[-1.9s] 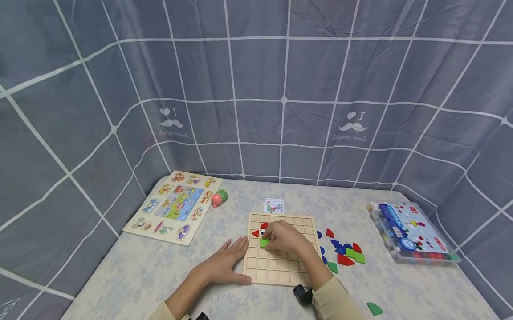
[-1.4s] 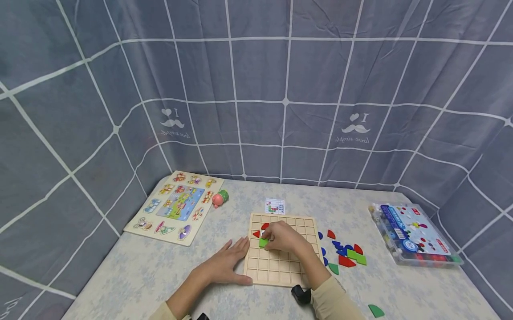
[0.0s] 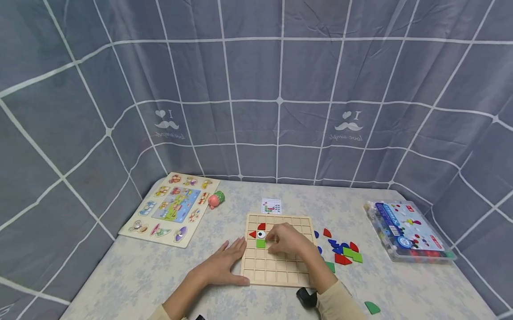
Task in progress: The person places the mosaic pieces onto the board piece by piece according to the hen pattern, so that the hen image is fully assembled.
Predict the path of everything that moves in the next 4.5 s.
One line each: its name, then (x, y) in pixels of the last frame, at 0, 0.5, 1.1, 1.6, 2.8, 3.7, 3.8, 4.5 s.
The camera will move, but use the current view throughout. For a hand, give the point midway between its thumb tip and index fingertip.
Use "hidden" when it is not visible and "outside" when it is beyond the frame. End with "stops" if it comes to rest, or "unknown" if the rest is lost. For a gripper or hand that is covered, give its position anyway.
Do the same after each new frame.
light green square tile: (349, 252) (349, 252) hidden hidden (347, 249) (347, 249) (347, 248) (335, 246)
right hand: (265, 248) (278, 251) (306, 249) (337, 249) (344, 253) (345, 252) (345, 252) (331, 250)

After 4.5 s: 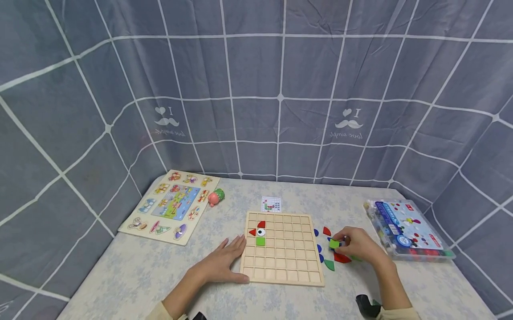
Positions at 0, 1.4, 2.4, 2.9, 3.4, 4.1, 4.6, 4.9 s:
light green square tile: (334, 244) (267, 250) (260, 250) stops
right hand: (331, 248) (265, 252) (257, 255) (258, 255) (268, 255) (303, 258) (324, 266) (328, 270)

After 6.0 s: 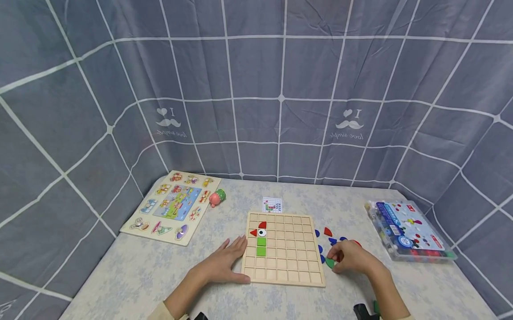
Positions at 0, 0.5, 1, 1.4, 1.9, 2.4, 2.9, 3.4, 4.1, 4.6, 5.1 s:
dark green quarter-circle tile: (330, 263) (331, 262) (331, 262) (327, 261) (313, 258) (285, 259) (264, 261) stops
right hand: (329, 268) (329, 267) (328, 266) (325, 266) (311, 262) (284, 263) (262, 265) (259, 265) (257, 266) (259, 265) (262, 264)

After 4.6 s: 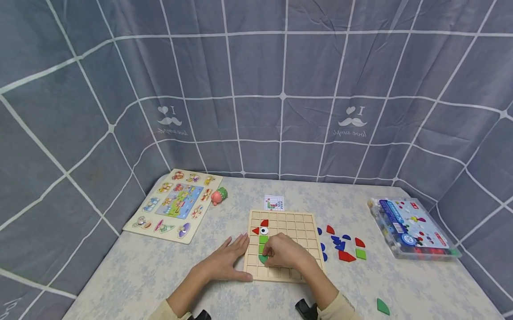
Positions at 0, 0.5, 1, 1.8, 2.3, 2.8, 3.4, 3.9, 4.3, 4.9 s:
light green square tile: (361, 253) (361, 253) (361, 253) (361, 253) (361, 253) (361, 254) (362, 254) (359, 251) (337, 247) (292, 254)
right hand: (261, 263) (265, 263) (292, 255) (341, 252) (355, 254) (358, 257) (360, 258) (358, 255) (335, 251) (290, 258)

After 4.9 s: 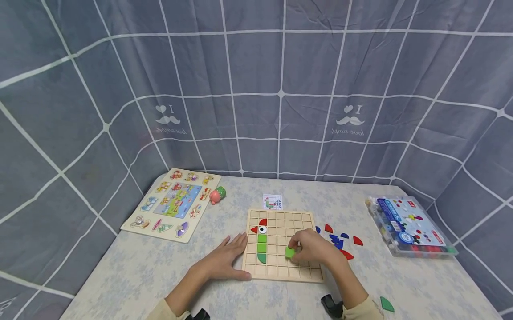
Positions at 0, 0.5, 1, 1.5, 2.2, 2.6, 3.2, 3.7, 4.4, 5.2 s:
light green square tile: (290, 252) (271, 256) stops
right hand: (289, 256) (269, 261) (271, 264) (269, 264) (271, 262) (290, 254) (340, 252) (342, 256) (346, 258) (349, 256)

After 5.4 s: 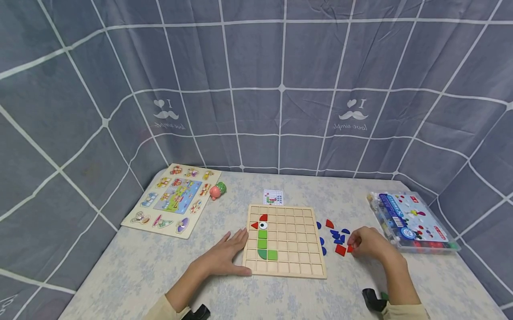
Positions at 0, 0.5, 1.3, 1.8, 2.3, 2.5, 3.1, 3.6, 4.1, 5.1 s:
red triangle tile: (350, 249) (334, 249) (279, 260) (271, 267) stops
right hand: (350, 251) (332, 252) (278, 264) (270, 271) (270, 273) (271, 273) (270, 273) (278, 272) (311, 276) (380, 298)

